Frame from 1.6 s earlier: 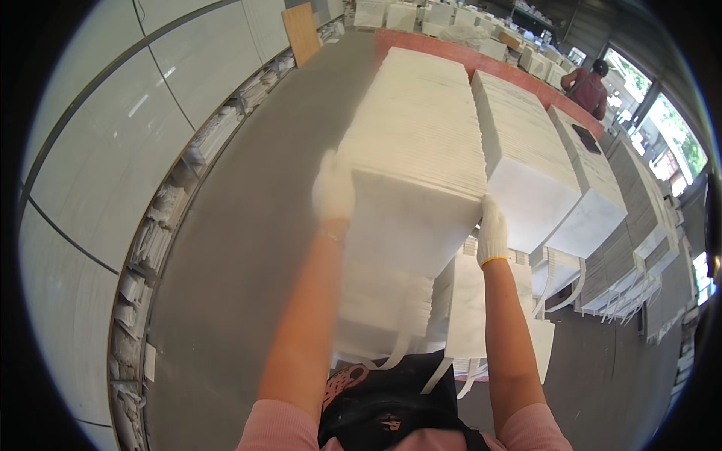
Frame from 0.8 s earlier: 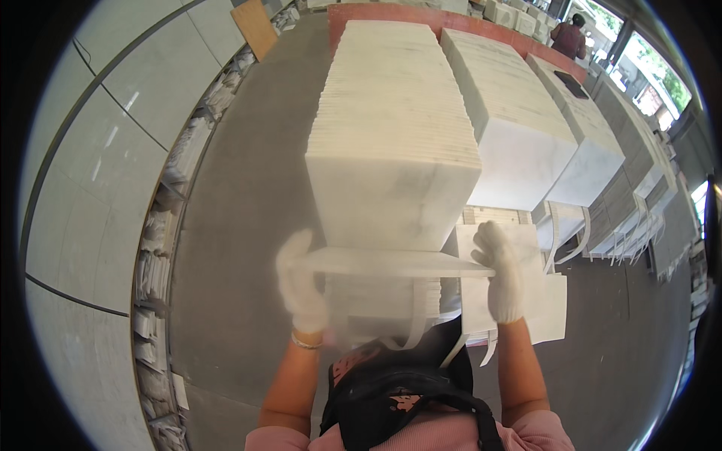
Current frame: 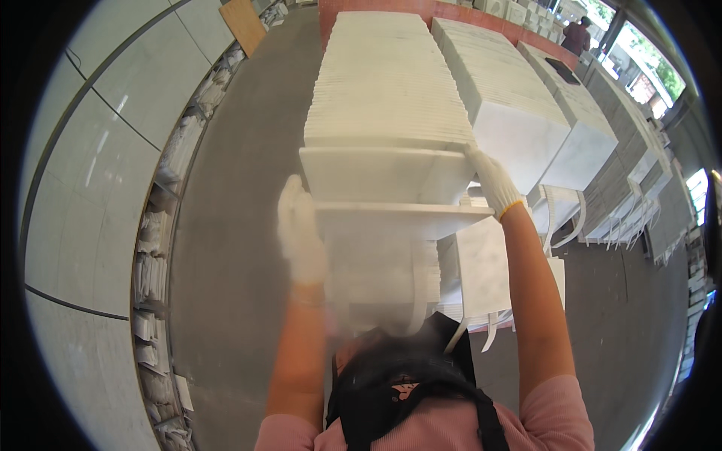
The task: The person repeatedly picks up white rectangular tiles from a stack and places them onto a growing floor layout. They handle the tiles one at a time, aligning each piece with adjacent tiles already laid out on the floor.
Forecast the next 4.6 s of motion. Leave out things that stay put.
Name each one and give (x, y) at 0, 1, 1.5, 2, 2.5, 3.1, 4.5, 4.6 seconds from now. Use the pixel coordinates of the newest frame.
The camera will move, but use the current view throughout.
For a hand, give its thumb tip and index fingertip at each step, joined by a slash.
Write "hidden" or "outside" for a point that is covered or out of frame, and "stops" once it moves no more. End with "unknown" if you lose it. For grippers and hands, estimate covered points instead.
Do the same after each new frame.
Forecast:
thick bunch of white marble tiles: (395, 220) (392, 255) (394, 250) (391, 248) (390, 243) (390, 246) (381, 215) (380, 212)
left hand: (300, 197)/(292, 180) (301, 268)/(286, 235) (298, 253)/(283, 224) (298, 258)/(284, 228) (299, 247)/(287, 218) (298, 261)/(283, 230) (291, 215)/(281, 193) (286, 204)/(279, 186)
right hand: (471, 147)/(463, 155) (466, 137)/(460, 144) (481, 168)/(469, 167) (470, 138)/(462, 143) (476, 157)/(467, 155) (467, 132)/(460, 142) (484, 222)/(486, 195) (464, 209)/(475, 182)

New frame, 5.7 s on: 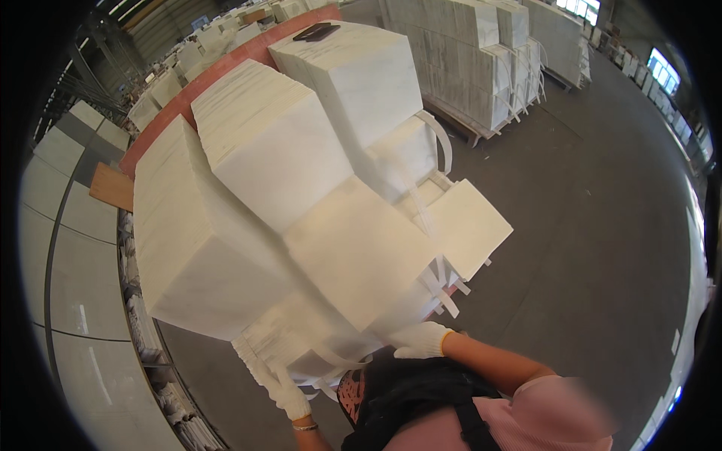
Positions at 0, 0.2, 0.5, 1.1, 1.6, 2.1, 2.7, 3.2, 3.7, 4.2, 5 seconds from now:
bunch of white marble tiles: (288, 167) (288, 167) (288, 167) (288, 167) (288, 167) (288, 167) (288, 167) (290, 164) (310, 181) (317, 196) (313, 190)
left hand: (277, 364)/(259, 359) (340, 357)/(313, 350) (386, 333)/(358, 324) (382, 267)/(358, 258) (366, 280)/(346, 270) (336, 329)/(322, 331) (252, 192)/(229, 197) (218, 162)/(208, 175) (248, 217)/(237, 208) (262, 239)/(241, 235) (251, 235)/(233, 229)
right hand: (399, 355)/(393, 342) (463, 334)/(460, 320) (526, 318)/(526, 307) (522, 271)/(522, 260) (487, 241)/(479, 231) (449, 231)/(442, 233) (346, 118)/(347, 108) (310, 94)/(317, 101) (322, 85)/(325, 95) (312, 94)/(321, 108) (334, 107)/(337, 109)

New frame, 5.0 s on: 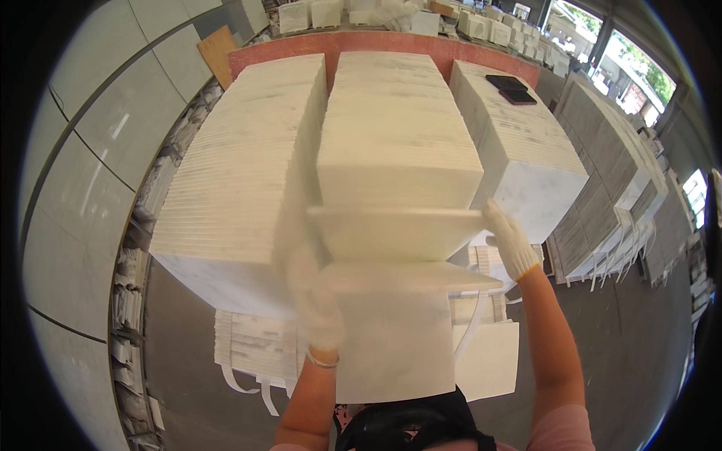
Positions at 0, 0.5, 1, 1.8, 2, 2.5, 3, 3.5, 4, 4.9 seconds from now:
bunch of white marble tiles: (406, 278) (406, 281) (404, 273) (396, 267) (399, 261) (390, 234) (432, 243) (527, 337) (505, 371) (485, 360)
left hand: (313, 283)/(296, 252) (321, 292)/(299, 260) (315, 278)/(301, 247) (317, 273)/(294, 244) (316, 252)/(313, 235) (307, 239)/(297, 232) (355, 235)/(348, 212) (469, 318)/(465, 302) (473, 358)/(459, 357) (462, 359)/(448, 358)
right hand: (491, 210)/(485, 202) (482, 166)/(476, 173) (480, 182)/(473, 186) (455, 265)/(455, 250) (457, 265)/(456, 249) (453, 255)/(455, 245) (479, 267)/(485, 242) (573, 327)/(563, 317) (535, 349)/(530, 352) (506, 343)/(505, 343)

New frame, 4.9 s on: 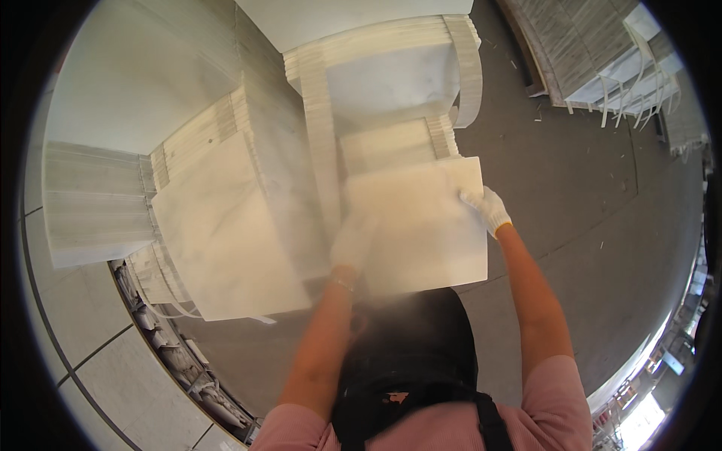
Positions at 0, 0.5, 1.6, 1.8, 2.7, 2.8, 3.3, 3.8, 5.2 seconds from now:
thin bunch of white marble tiles: (147, 79) (147, 79) (161, 74) (154, 79) (173, 160) (199, 163) (173, 171) (448, 225) (427, 223)
left hand: (379, 228)/(367, 223) (403, 302)/(401, 287) (64, 120)/(73, 108) (67, 137)/(73, 123) (106, 229)/(97, 209) (132, 228)/(120, 211) (88, 217)/(85, 210) (365, 193)/(364, 175) (353, 286)/(364, 263)
right hand: (459, 195)/(467, 191) (488, 154)/(509, 155) outside (133, 3)/outside (175, 177)/(191, 93) (220, 161)/(233, 96) (227, 111)/(218, 91) (541, 225)/(545, 211) (491, 198)/(504, 179)

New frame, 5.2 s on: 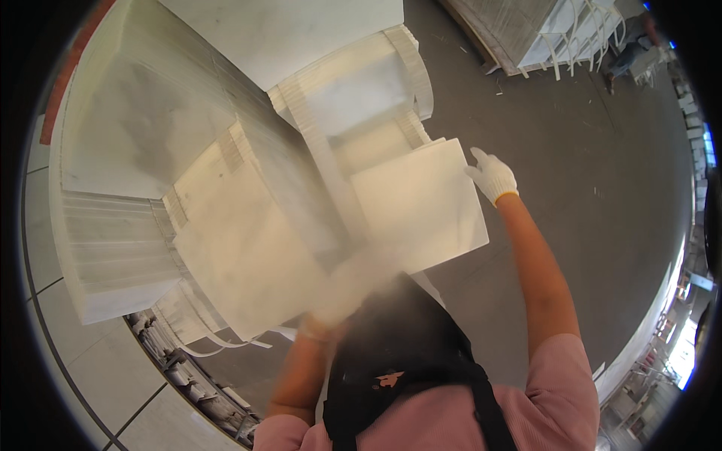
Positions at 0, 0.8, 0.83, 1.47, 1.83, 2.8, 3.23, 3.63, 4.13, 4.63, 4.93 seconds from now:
white marble tile with gray streak: (147, 130) (151, 126) (152, 125) (154, 137) (201, 137) (398, 271) (444, 290) (438, 286) (413, 269) (304, 341) (284, 367)
left hand: (368, 267)/(373, 247) (77, 161)/(86, 152) (75, 160)/(87, 151) (93, 188)/(97, 178) (146, 202)/(149, 199) (294, 276)/(301, 249) (396, 282)/(398, 272) (382, 286)/(390, 275) (328, 254)/(321, 228) (219, 299)/(214, 288) (217, 353)/(223, 343)
right hand: (468, 169)/(475, 151) (136, 34)/(171, 28) (136, 32)/(172, 28) (163, 77)/(183, 50) (256, 113)/(258, 98) (510, 310)/(473, 285) (521, 324)/(497, 298) (521, 315)/(492, 293) (489, 335)/(464, 296) (397, 389)/(377, 360) (364, 396)/(346, 385)

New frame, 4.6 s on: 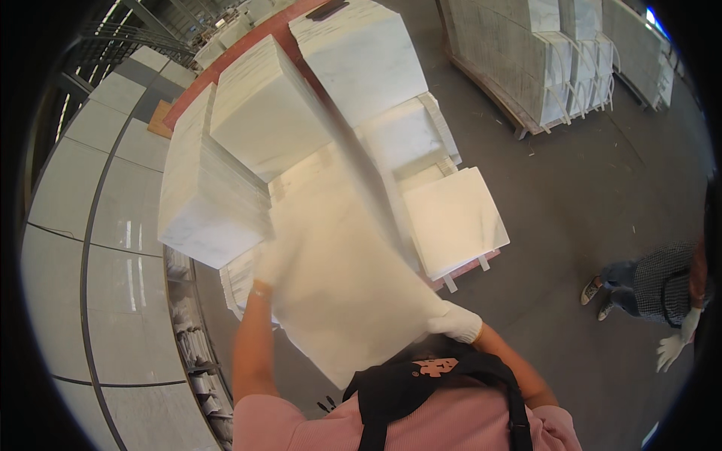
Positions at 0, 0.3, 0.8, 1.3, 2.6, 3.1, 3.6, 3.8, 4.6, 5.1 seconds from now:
thick bunch of white marble tiles: (316, 209) (316, 209) (315, 228) (303, 227) outside outside (414, 445) (421, 443) (428, 416) (424, 392)
white marble tile with gray streak: (347, 295) (318, 332) (282, 355) (269, 339) (392, 330) (438, 341) (422, 307) (407, 320) (358, 341) (358, 305)
left hand: (293, 241)/(290, 240) (265, 305)/(273, 306) (231, 328)/(239, 338) (228, 309)/(235, 317) (376, 282)/(368, 277) (462, 292)/(452, 282) (417, 261)/(417, 255) (403, 271)/(399, 266) (359, 290)/(351, 286) (370, 248)/(362, 250)
right hand: (417, 325)/(405, 305) (386, 344)/(373, 337) (349, 271)/(342, 267) (329, 261)/(334, 256) (442, 440)/(444, 439) (393, 445)/(395, 442) (399, 441)/(405, 435) (405, 438)/(412, 433) (418, 432)/(423, 431) (413, 418)/(417, 418)

